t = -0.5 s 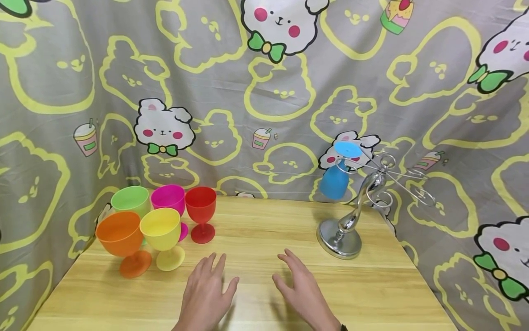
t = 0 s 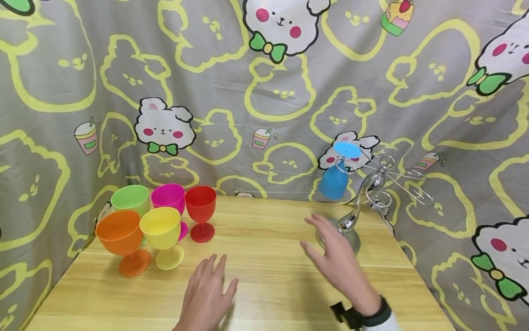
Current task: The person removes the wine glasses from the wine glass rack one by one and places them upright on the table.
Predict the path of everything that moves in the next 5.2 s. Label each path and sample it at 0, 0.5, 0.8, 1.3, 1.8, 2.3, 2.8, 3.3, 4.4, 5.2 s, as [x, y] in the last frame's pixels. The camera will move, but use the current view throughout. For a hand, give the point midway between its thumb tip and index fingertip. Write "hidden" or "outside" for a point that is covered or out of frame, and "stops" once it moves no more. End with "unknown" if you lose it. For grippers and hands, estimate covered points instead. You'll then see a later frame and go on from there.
blue plastic wine glass: [336, 177] [336, 177] [336, 177] [336, 178] [338, 179] [342, 178] [343, 183] [319, 168] [293, 205] [277, 242]
left hand: [236, 269] [234, 270] [231, 270] [231, 270] [232, 271] [231, 273] [232, 275] [233, 277] [233, 274] [258, 262]
right hand: [309, 231] [361, 157] [360, 143] [357, 153] [353, 149] [368, 148] [375, 157] [359, 144] [328, 214] [286, 266]

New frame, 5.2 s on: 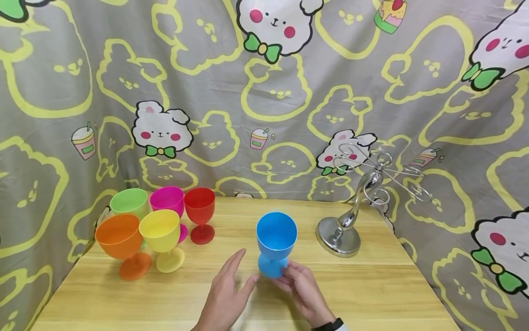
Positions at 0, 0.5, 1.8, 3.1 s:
blue plastic wine glass: [276, 242] [261, 252] [225, 249] [202, 244]
left hand: [257, 263] [262, 268] [230, 267] [206, 260]
right hand: [286, 266] [264, 280] [297, 267] [308, 279]

